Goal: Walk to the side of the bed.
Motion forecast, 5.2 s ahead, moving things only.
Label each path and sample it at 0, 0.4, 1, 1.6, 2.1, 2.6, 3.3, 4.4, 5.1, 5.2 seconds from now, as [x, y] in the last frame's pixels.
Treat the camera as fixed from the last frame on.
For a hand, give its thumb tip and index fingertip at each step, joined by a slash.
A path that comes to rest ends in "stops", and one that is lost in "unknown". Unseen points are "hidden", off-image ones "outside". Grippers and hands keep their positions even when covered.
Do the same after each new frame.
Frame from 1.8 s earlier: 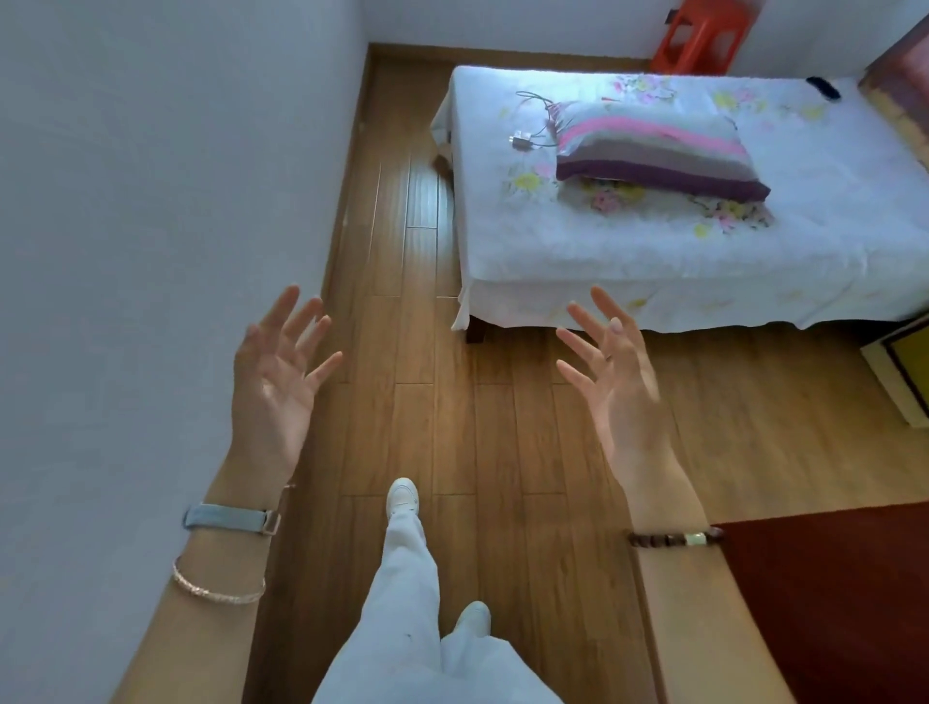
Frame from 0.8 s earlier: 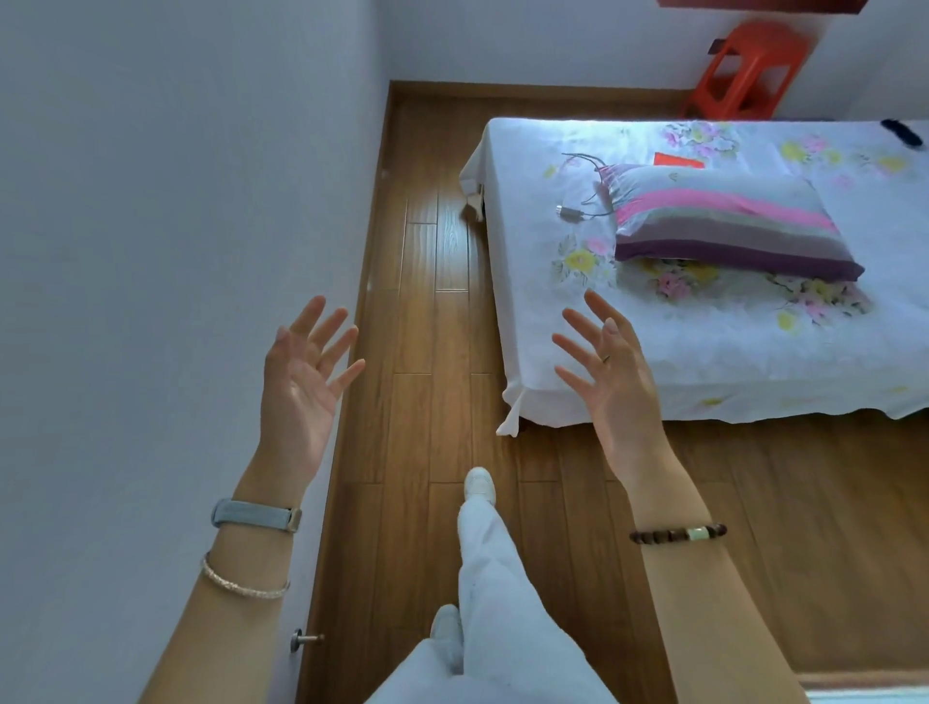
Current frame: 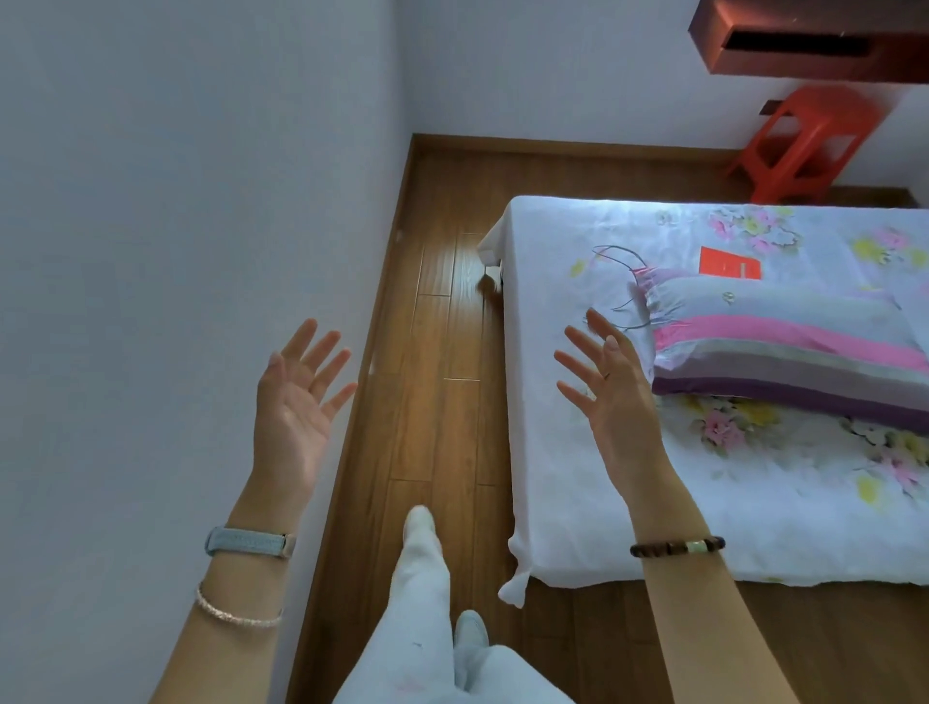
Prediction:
left hand: [279, 351]/[318, 320] [309, 189]/[339, 181] [345, 69]/[370, 73] outside/[413, 2] outside outside outside outside outside outside
right hand: [606, 334]/[584, 306] [551, 190]/[542, 179] [526, 76]/[523, 77] outside outside outside outside outside outside outside

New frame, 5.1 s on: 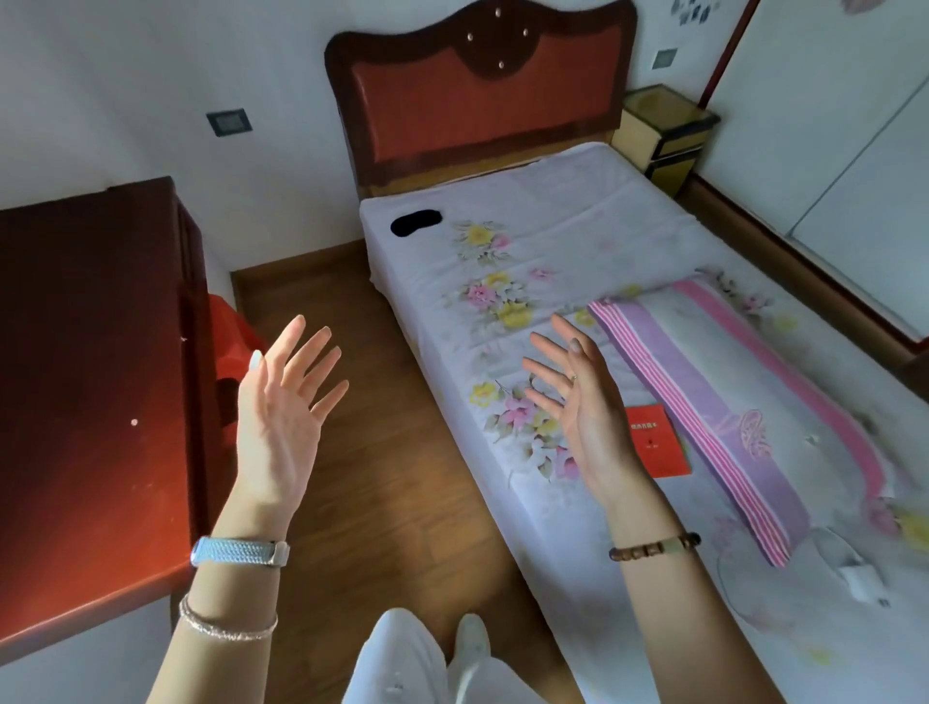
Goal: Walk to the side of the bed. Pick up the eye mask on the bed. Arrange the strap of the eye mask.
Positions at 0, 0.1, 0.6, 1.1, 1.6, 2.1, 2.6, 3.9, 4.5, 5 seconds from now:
black eye mask: [415, 222] [415, 222] [415, 222] [415, 222] [415, 222] [415, 222] [415, 222] [415, 214] [421, 112] [417, 46]
left hand: [263, 350]/[306, 318] [269, 320]/[309, 291] [276, 186]/[306, 181] [260, 98]/[287, 104] [293, 53]/[312, 61] [344, 82]/[359, 87] [382, 153]/[389, 163] [412, 204]/[413, 204] [412, 102]/[414, 101] [397, 55]/[409, 84]
right hand: [565, 341]/[548, 314] [553, 314]/[537, 291] [469, 180]/[461, 169] [427, 118]/[415, 108] [427, 76]/[423, 71] [433, 92]/[432, 95] [431, 154]/[428, 160] [432, 207]/[433, 212] [433, 104]/[436, 112] [426, 38]/[428, 42]

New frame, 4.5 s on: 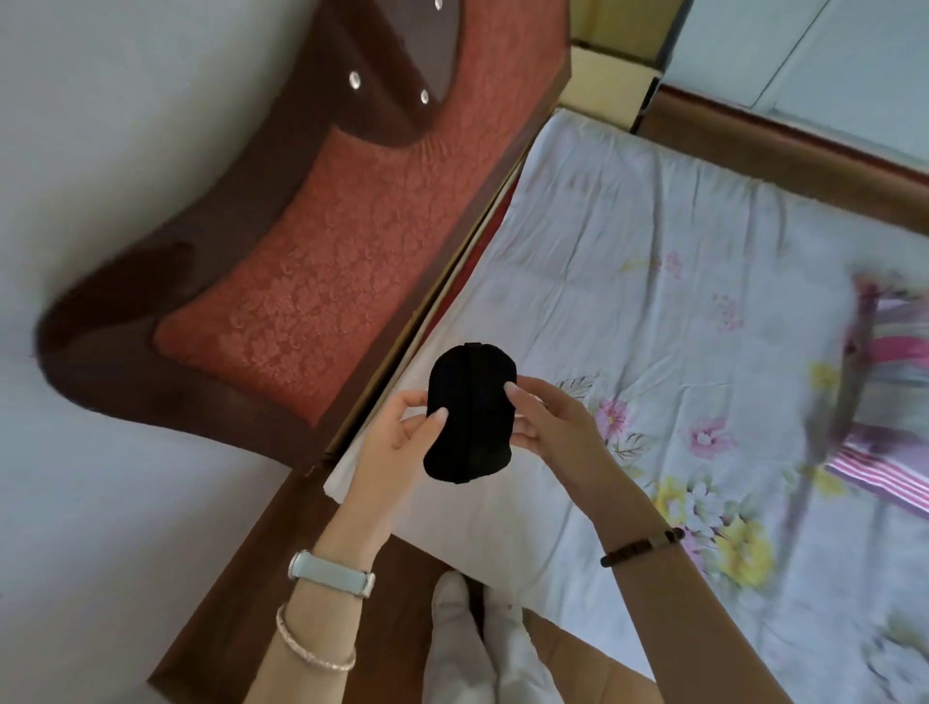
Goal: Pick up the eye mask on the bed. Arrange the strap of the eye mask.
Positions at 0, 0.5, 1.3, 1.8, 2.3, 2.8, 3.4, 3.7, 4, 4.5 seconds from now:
black eye mask: [470, 412] [475, 367] [533, 464] [574, 465] [555, 418] [557, 502] [505, 432] [510, 425] [518, 434] [528, 525]
left hand: [445, 413]/[447, 408] [400, 408]/[439, 407] [517, 438]/[521, 411] [580, 486]/[562, 451] [564, 437]/[542, 395] [565, 522]/[561, 452] [486, 425]/[480, 438] [486, 415]/[487, 412] [500, 425]/[498, 413] [510, 512]/[506, 485]
right hand: [503, 389]/[496, 380] [508, 340]/[505, 332] [580, 429]/[576, 398] [606, 420]/[614, 395] [568, 473]/[604, 411] [644, 413]/[644, 411] [599, 434]/[593, 436] [530, 484]/[564, 461] [545, 464]/[571, 442] [634, 405]/[639, 402]

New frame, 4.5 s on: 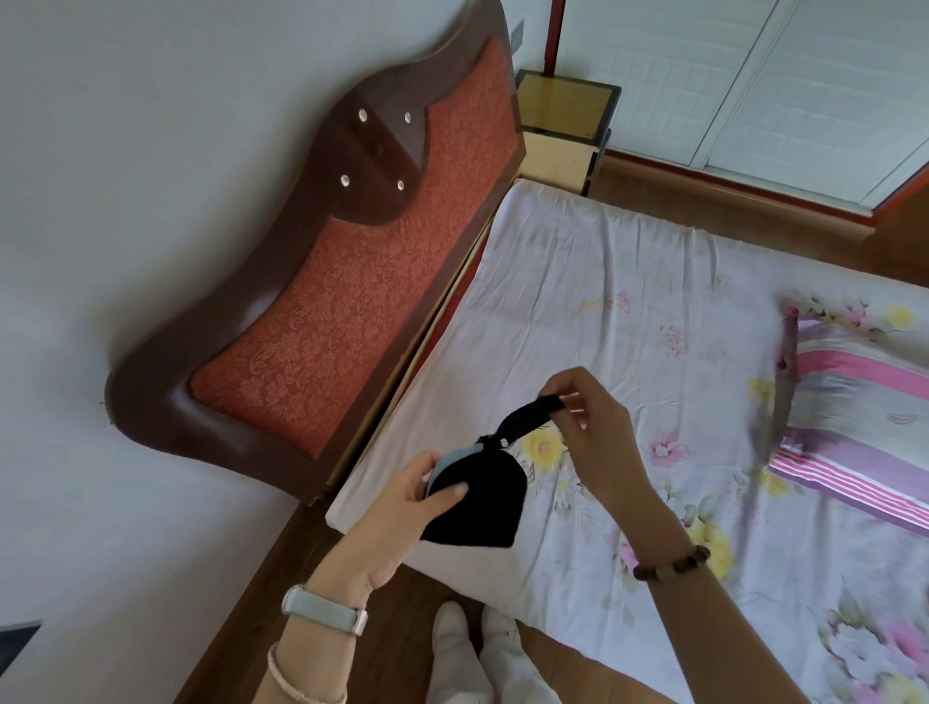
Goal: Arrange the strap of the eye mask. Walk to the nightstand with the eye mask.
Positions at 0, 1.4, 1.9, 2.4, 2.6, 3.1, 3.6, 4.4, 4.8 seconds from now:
black eye mask: [478, 496] [449, 493] [447, 427] [465, 441] [496, 473] [564, 472] [602, 480] outside outside
left hand: [464, 488]/[464, 473] [440, 479]/[448, 461] [411, 424]/[438, 406] [453, 436]/[450, 412] [487, 462]/[489, 442] [541, 460]/[538, 444] [589, 453]/[595, 417] outside outside
right hand: [548, 404]/[542, 398] [494, 412]/[478, 389] [448, 464]/[442, 440] [500, 415]/[509, 380] [502, 422]/[500, 400] [589, 444]/[585, 428] [639, 474]/[630, 461] outside unknown

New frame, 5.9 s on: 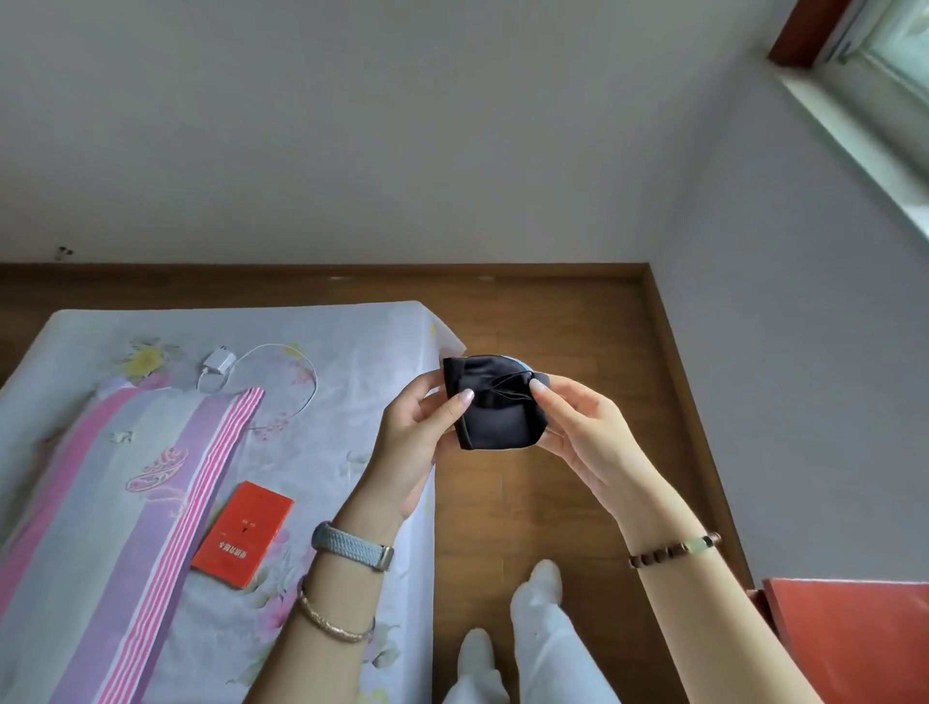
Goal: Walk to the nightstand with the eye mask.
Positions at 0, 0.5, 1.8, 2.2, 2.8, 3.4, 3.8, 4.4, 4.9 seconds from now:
black eye mask: [495, 402] [534, 236] [386, 57] [337, 48] [199, 66] [59, 74] outside outside outside
left hand: [466, 395]/[469, 374] [514, 225]/[516, 214] [369, 51]/[367, 51] [324, 44]/[317, 52] [188, 67]/[178, 73] [44, 70]/[35, 78] outside outside outside
right hand: [532, 385]/[518, 380] [562, 222]/[548, 226] [400, 44]/[393, 52] [345, 34]/[339, 40] [203, 51]/[196, 57] [60, 59]/[53, 71] outside outside outside

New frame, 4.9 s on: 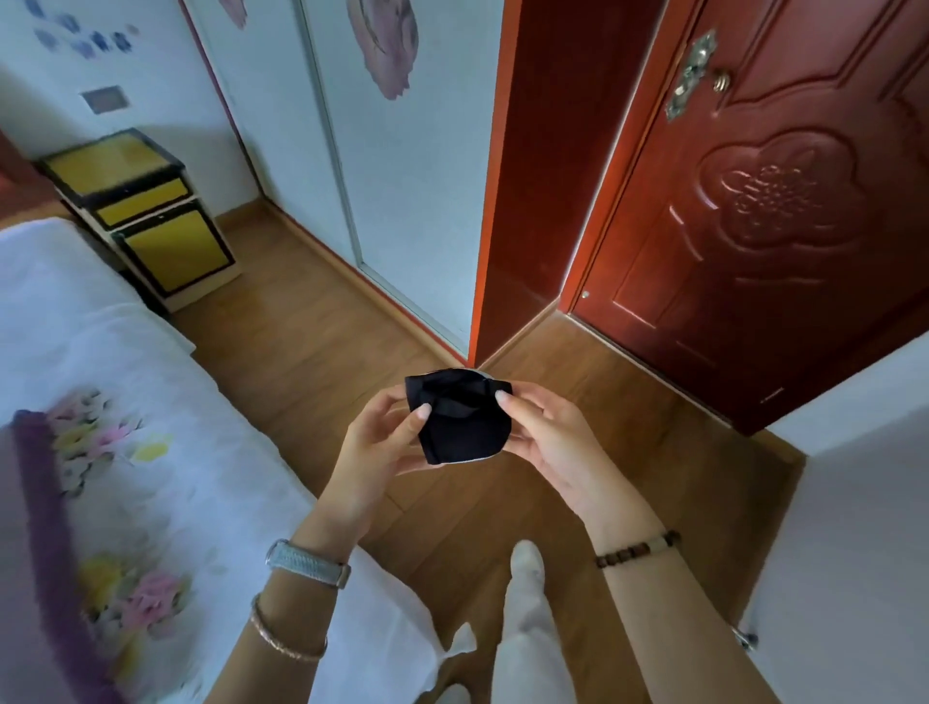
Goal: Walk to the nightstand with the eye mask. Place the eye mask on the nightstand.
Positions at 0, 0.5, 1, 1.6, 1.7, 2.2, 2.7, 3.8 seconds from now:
black eye mask: [460, 417] [437, 291] [335, 229] [198, 144] [182, 136] [119, 89] [62, 64] [34, 88]
left hand: [426, 405]/[430, 393] [412, 292]/[409, 284] [313, 227]/[313, 234] [175, 137]/[180, 147] [159, 128]/[164, 140] [101, 90]/[103, 97] [41, 60]/[45, 68] [21, 98]/[19, 103]
right hand: [501, 398]/[489, 387] [459, 268]/[450, 268] [352, 207]/[342, 213] [214, 127]/[211, 135] [197, 120]/[193, 128] [130, 71]/[127, 80] [74, 50]/[75, 59] [38, 69]/[39, 75]

